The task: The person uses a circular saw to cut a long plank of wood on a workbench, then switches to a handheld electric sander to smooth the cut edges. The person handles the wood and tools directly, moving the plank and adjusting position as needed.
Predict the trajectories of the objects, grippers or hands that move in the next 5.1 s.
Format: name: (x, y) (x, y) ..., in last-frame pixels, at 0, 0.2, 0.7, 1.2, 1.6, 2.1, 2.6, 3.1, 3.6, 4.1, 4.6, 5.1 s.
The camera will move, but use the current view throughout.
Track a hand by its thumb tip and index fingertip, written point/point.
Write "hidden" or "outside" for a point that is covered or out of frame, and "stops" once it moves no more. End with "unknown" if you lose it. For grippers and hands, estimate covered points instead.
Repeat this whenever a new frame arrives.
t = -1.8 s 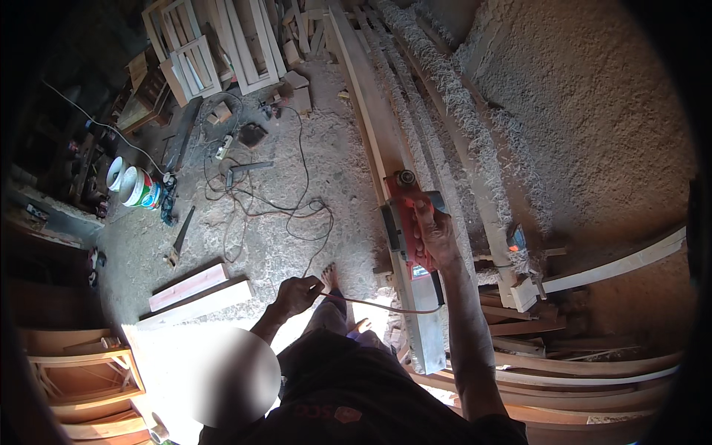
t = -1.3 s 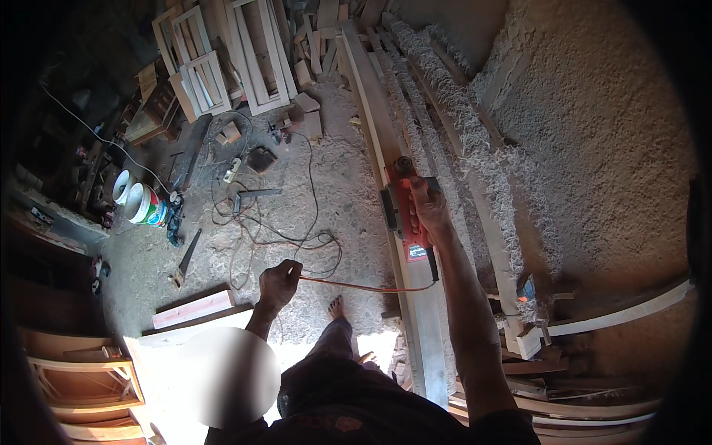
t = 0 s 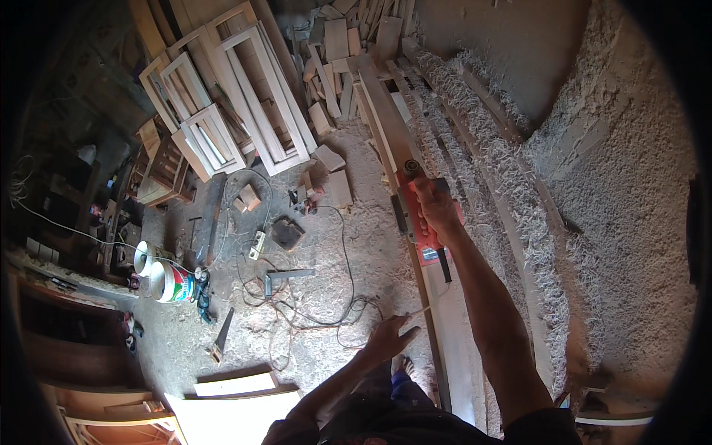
red electric planer: (423, 211) (415, 187) (397, 133) (383, 103) (374, 87) (370, 85) (370, 315) (394, 432) outside outside outside outside
orange power cord: (421, 310) (416, 287) (389, 208) (390, 181) (381, 168) (398, 251) (411, 330) (415, 409) (394, 429) stops
left hand: (417, 332)/(408, 315) (445, 303)/(431, 281) (422, 199)/(411, 188) (421, 179)/(404, 169) (423, 183)/(398, 176) (418, 188)/(405, 177) (378, 394)/(384, 387) (354, 444)/(356, 439) outside outside stops
right hand: (417, 178)/(419, 202) (408, 156)/(410, 179) (388, 106)/(388, 124) (373, 81)/(375, 97) (364, 64)/(364, 76) (357, 91)/(364, 88) (356, 332)/(374, 296) (376, 438)/(384, 428) outside stops

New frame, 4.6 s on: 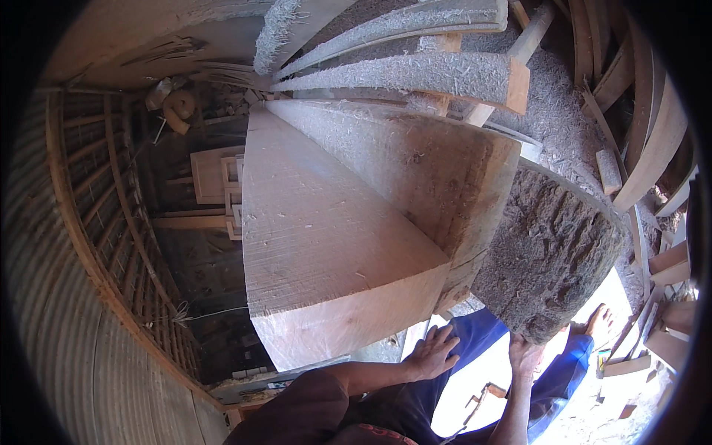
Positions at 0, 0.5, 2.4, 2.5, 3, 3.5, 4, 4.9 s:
red electric planer: (536, 319) (542, 310) (228, 143) (232, 141) (237, 136) (243, 130) (240, 126) (235, 139)
orange power cord: (413, 246) (413, 246) (335, 225) (329, 222) (321, 214) (335, 196) (318, 166) (301, 196)
left hand: (455, 359)/(455, 338) (454, 356)/(455, 335) (305, 240)/(308, 248) (302, 242)/(305, 250) (299, 224)/(306, 232) (313, 216)/(320, 222) (309, 202)/(315, 204) (285, 202)/(286, 202)
right hand: (515, 324)/(531, 316) (518, 318)/(535, 314) (225, 153)/(236, 145) (227, 149)/(239, 141) (225, 139)/(250, 132) (233, 132)/(252, 128) (230, 126)/(242, 124) (214, 139)/(249, 135)

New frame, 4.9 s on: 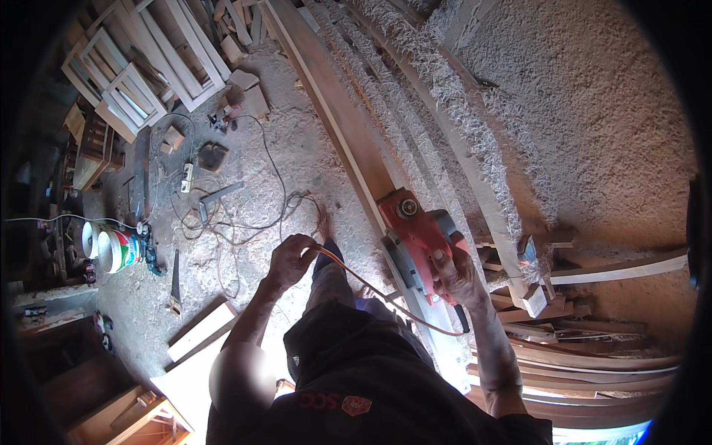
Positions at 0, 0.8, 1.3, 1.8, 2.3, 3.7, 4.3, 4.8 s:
red electric planer: (423, 245) (420, 253) (351, 114) (302, 36) (286, 12) (313, 226) (374, 347) (375, 368)
orange power cord: (362, 280) (377, 284) (337, 209) (318, 125) (292, 66) (370, 268) (411, 367) (411, 367)
left hand: (317, 249)/(314, 246) (334, 271)/(328, 266) (313, 212)/(306, 203) (351, 125)/(335, 116) (324, 56)/(307, 49) (305, 294)/(306, 290) (319, 372)/(320, 358) (317, 372)/(317, 360)
right hand: (438, 250)/(426, 253) (425, 255)/(420, 248) (342, 90)/(348, 114) (291, 14)/(294, 33) outside/(278, 6) (288, 248)/(297, 228) (363, 348)/(366, 343) (368, 367)/(369, 363)

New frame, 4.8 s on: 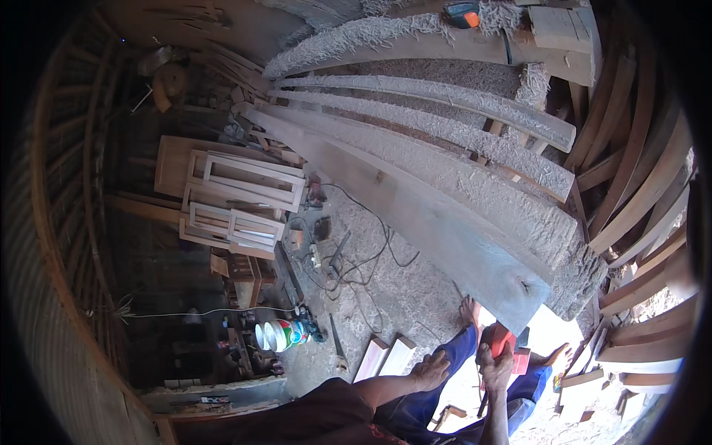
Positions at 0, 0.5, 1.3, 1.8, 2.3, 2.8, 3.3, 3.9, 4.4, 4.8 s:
red electric planer: (503, 347) (523, 339) (527, 343) (526, 343) (525, 342) (530, 337) (527, 342) (523, 337) (415, 322) (295, 177)
orange power cord: (458, 291) (458, 291) (458, 291) (458, 291) (458, 291) (458, 291) (458, 291) (458, 291) (458, 291) (492, 290)
left hand: (444, 377)/(447, 362) (442, 375)/(441, 366) (443, 370)/(441, 362) (442, 365)/(441, 356) (443, 366)/(441, 357) (452, 354)/(451, 345) (448, 351)/(447, 343) (447, 353)/(447, 344) (479, 373)/(487, 359) (421, 303)/(416, 304)
right hand: (485, 346)/(494, 342) (502, 347)/(514, 341) (510, 343)/(520, 341) (510, 343)/(517, 340) (508, 344)/(517, 340) (512, 342)/(524, 337) (510, 344)/(523, 340) (503, 346)/(518, 339) (406, 357)/(420, 344) (290, 194)/(308, 186)

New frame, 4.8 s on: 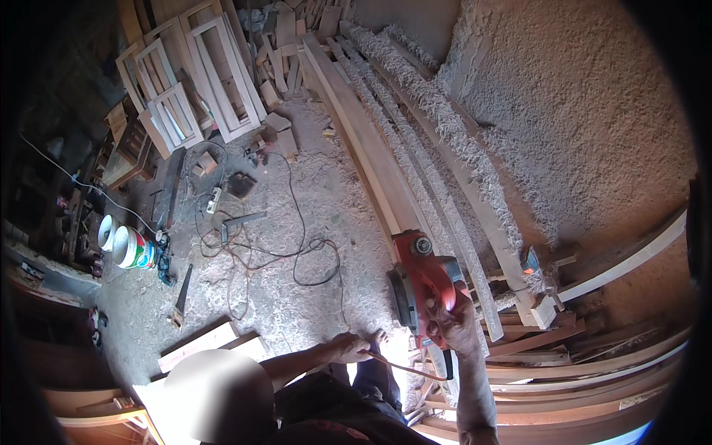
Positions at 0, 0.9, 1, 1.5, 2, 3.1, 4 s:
red electric planer: (428, 287) (446, 288) (437, 268) (362, 126) (361, 116) (430, 245) (333, 76)
orange power cord: (395, 365) (440, 372) (432, 359) (358, 241) (337, 212) (389, 306) (322, 168)
left hand: (368, 360)/(358, 356) (353, 334)/(344, 336) (349, 324)/(339, 327) (317, 256)/(307, 269) (291, 246)/(291, 249) (350, 298)/(348, 295) (294, 199)/(292, 202)
right hand: (427, 304)/(428, 298) (451, 296)/(446, 299) (444, 272)/(438, 278) (362, 105)/(367, 124) (357, 89)/(362, 107) (433, 242)/(426, 244) (326, 57)/(329, 70)

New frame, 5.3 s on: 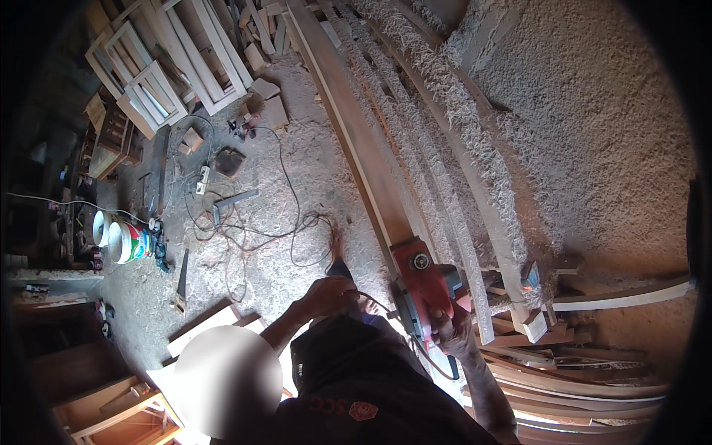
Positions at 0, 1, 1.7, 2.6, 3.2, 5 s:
red electric planer: (429, 295) (328, 60) (307, 24) (294, 34) (372, 320) (481, 419)
orange power cord: (378, 304) (335, 132) (313, 65) (312, 110) (400, 333) (391, 394)
long wooden plank: (373, 167) (373, 167) (373, 167) (373, 167) (373, 167) (380, 184)
left hand: (356, 297)/(353, 292) (372, 161)/(359, 143) (345, 83)/(323, 79) (362, 130)/(354, 117) (312, 309)/(308, 307) (459, 392)/(441, 381)
right hand: (435, 311)/(432, 305) (320, 39)/(325, 60) (298, 6)/(300, 17) (287, 40)/(293, 40) (350, 344)/(356, 318) (486, 422)/(486, 409)

